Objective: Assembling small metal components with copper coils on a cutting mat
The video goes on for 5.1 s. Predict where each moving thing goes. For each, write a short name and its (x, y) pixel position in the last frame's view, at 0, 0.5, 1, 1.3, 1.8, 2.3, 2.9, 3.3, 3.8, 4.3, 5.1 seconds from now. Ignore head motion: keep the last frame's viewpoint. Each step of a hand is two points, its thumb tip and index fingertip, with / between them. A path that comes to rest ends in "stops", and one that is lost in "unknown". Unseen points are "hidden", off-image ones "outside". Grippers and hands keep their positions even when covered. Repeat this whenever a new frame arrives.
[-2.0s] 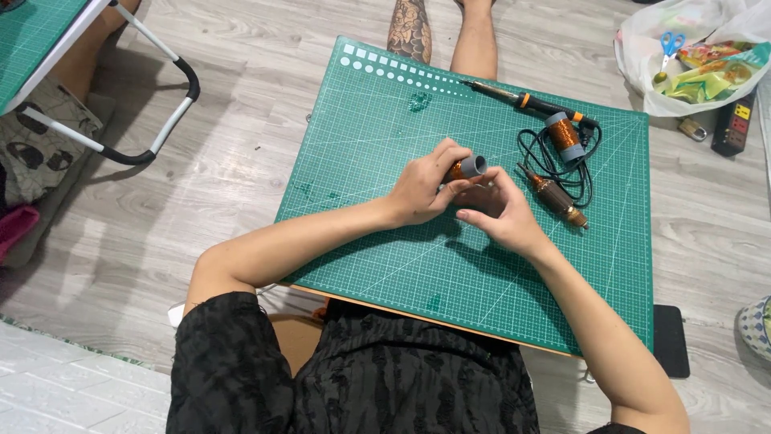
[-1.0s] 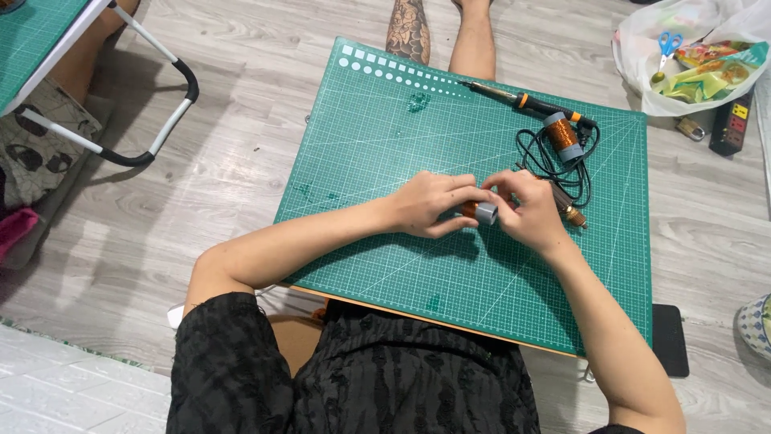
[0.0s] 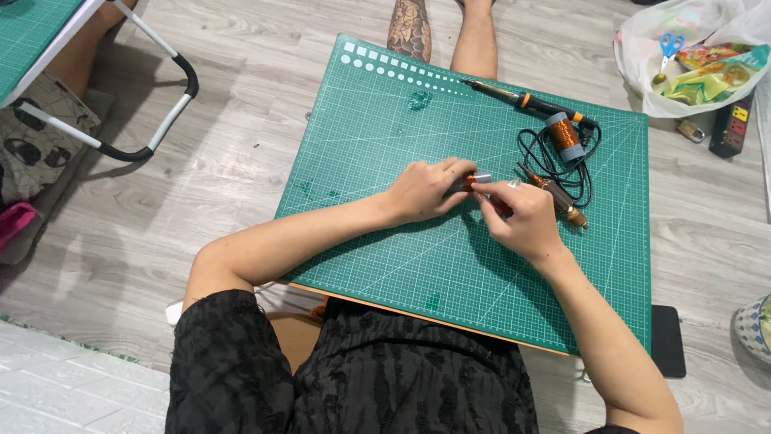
narrow gray tube with copper coil: (465, 182) (465, 175) (468, 178) (466, 182) (467, 216) (467, 181) (470, 186) (471, 207) (475, 210) (473, 207) (470, 173)
left hand: (466, 192)/(474, 166) (465, 189)/(474, 156) (472, 190)/(480, 158) (472, 193)/(480, 162) (465, 224)/(475, 204) (467, 189)/(479, 165) (473, 196)/(488, 171) (471, 214)/(490, 196) (463, 215)/(478, 204) (469, 208)/(476, 209) (472, 182)/(479, 153)
right hand: (481, 197)/(475, 190) (483, 192)/(472, 185) (483, 196)/(476, 191) (484, 200)/(476, 198) (486, 188)/(487, 189) (490, 192)/(476, 190) (489, 198)/(484, 204) (492, 190)/(482, 158) (486, 194)/(484, 192) (487, 187)/(485, 188) (486, 195)/(478, 191)

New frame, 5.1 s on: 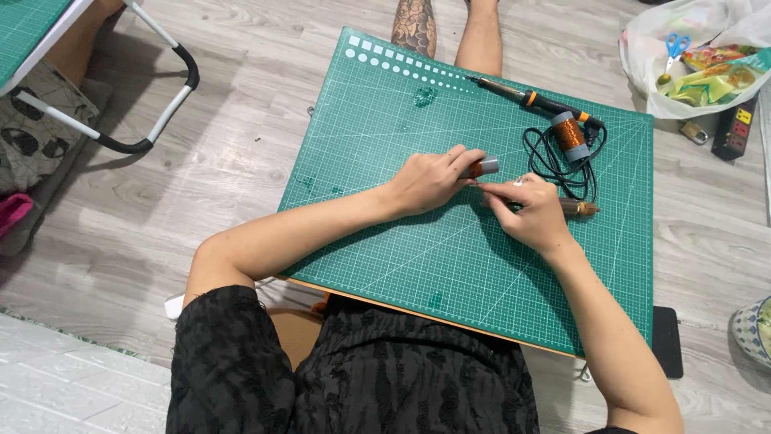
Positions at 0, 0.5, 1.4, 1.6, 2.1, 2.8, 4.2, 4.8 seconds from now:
narrow gray tube with copper coil: (473, 170) (478, 214) (472, 179) (473, 176) (473, 215) (471, 177) (472, 209) (477, 183)
left hand: (476, 180)/(484, 150) (472, 217)/(497, 199) (467, 188)/(476, 161) (471, 186)/(480, 157) (471, 225)/(488, 202) (466, 185)/(477, 157) (465, 218)/(489, 188) (472, 190)/(487, 161)

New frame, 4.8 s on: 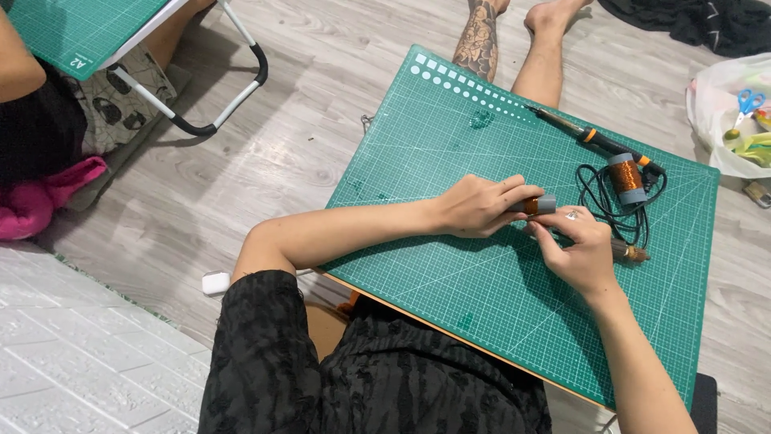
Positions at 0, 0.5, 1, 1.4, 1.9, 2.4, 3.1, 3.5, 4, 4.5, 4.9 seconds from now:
narrow gray tube with copper coil: (529, 206) (520, 236) (526, 222) (525, 205) (527, 232) (522, 224) (527, 223) (523, 234) (529, 204) (534, 203) (533, 229)
left hand: (523, 213)/(543, 186) (512, 239)/(540, 226) (517, 222)/(543, 202) (520, 210)/(537, 182) (521, 239)/(552, 219) (512, 224)/(534, 205) (524, 226)/(546, 208) (514, 236)/(526, 225) (520, 210)/(525, 195) (529, 210)/(544, 185) (523, 235)/(551, 218)
right hand: (534, 223)/(533, 221) (541, 215)/(539, 215) (538, 216)/(538, 215) (531, 217)/(531, 217) (539, 216)/(538, 215) (536, 217)/(539, 218) (539, 217)/(540, 224) (538, 216)/(541, 213) (535, 215)/(536, 214) (533, 218)/(535, 217) (552, 213)/(549, 209)

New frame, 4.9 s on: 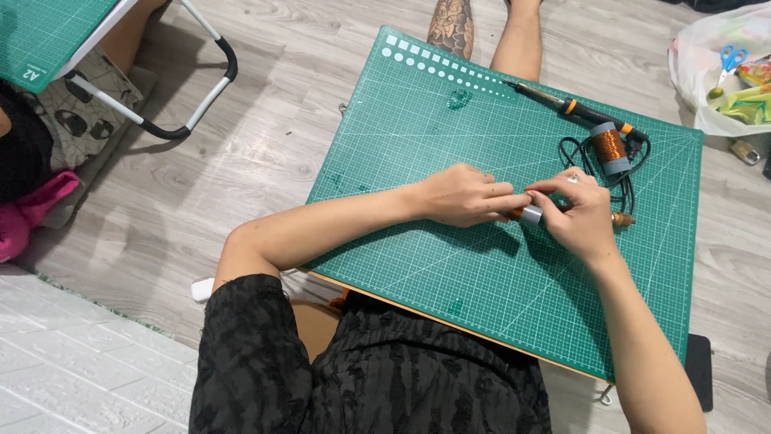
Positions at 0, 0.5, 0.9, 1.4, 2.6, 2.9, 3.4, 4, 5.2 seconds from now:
narrow gray tube with copper coil: (516, 211) (517, 203) (516, 185) (515, 188) (513, 178) (512, 176) (516, 187) (519, 206) (517, 246)
left hand: (506, 218)/(533, 198) (506, 206)/(526, 185) (506, 192)/(524, 168) (511, 196)/(526, 166) (507, 184)/(524, 159) (509, 186)/(523, 159) (513, 189)/(527, 173) (515, 211)/(530, 206) (510, 245)/(534, 241)
right hand: (535, 192)/(532, 189) (529, 193)/(529, 192) (525, 196)/(525, 196) (517, 198)/(519, 198) (527, 197)/(522, 193) (522, 200)/(517, 197) (543, 180)/(537, 177) (533, 199)/(530, 193) (534, 191)/(529, 189)

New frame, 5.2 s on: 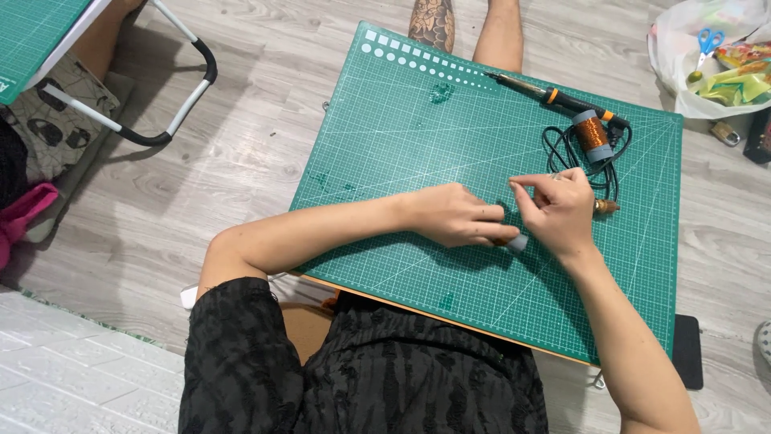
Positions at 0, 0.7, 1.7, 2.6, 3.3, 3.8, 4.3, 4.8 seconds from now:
narrow gray tube with copper coil: (502, 239) (496, 199) (492, 212) (490, 182) (496, 184) (494, 184) (486, 206) (486, 188)
left hand: (495, 238)/(518, 233) (491, 206)/(506, 182) (490, 213)/(501, 199) (488, 188)/(487, 171) (490, 195)/(500, 167) (488, 195)/(498, 170) (488, 222)/(491, 194) (489, 198)/(493, 179)
right hand: (518, 183)/(512, 181) (516, 174)/(515, 175) (507, 190)/(507, 188) (504, 198)/(503, 188) (498, 200)/(503, 180) (501, 202)/(504, 185) (505, 210)/(503, 196) (497, 203)/(506, 189)

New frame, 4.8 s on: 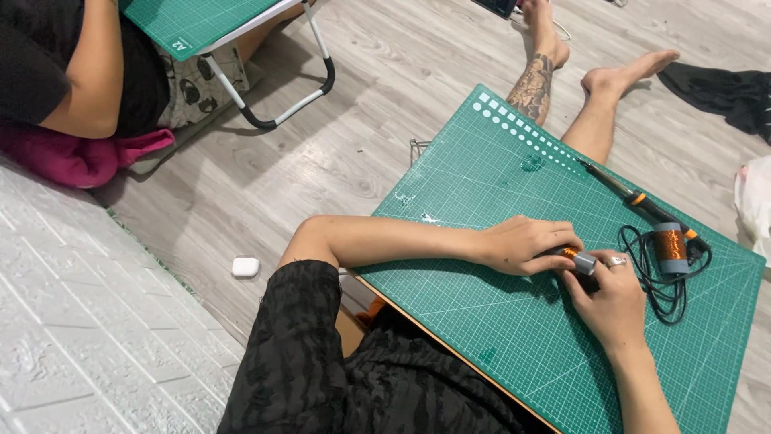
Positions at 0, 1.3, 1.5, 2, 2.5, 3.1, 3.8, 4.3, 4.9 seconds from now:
narrow gray tube with copper coil: (569, 256) (565, 273) (563, 277) (560, 280) (567, 259) (578, 271) (581, 282) (578, 257) (581, 272)
brown metal rotor with copper windings: (588, 282) (604, 272) (606, 274) (619, 281) (596, 288) (602, 290) (624, 299) (625, 282) (620, 291)
left hand: (569, 266)/(577, 250) (564, 284)/(586, 268) (561, 285)/(585, 271) (553, 284)/(564, 270) (559, 264)/(586, 254) (566, 272)/(592, 277) (566, 279)/(580, 277) (568, 256)/(574, 256) (566, 266)/(592, 267)
right hand: (568, 274)/(581, 263) (582, 274)/(589, 257) (584, 271)/(589, 257) (590, 275)/(595, 268) (565, 294)/(568, 275) (578, 291)/(576, 285) (608, 273)/(606, 276) (593, 289)/(599, 268) (603, 274)/(601, 267)

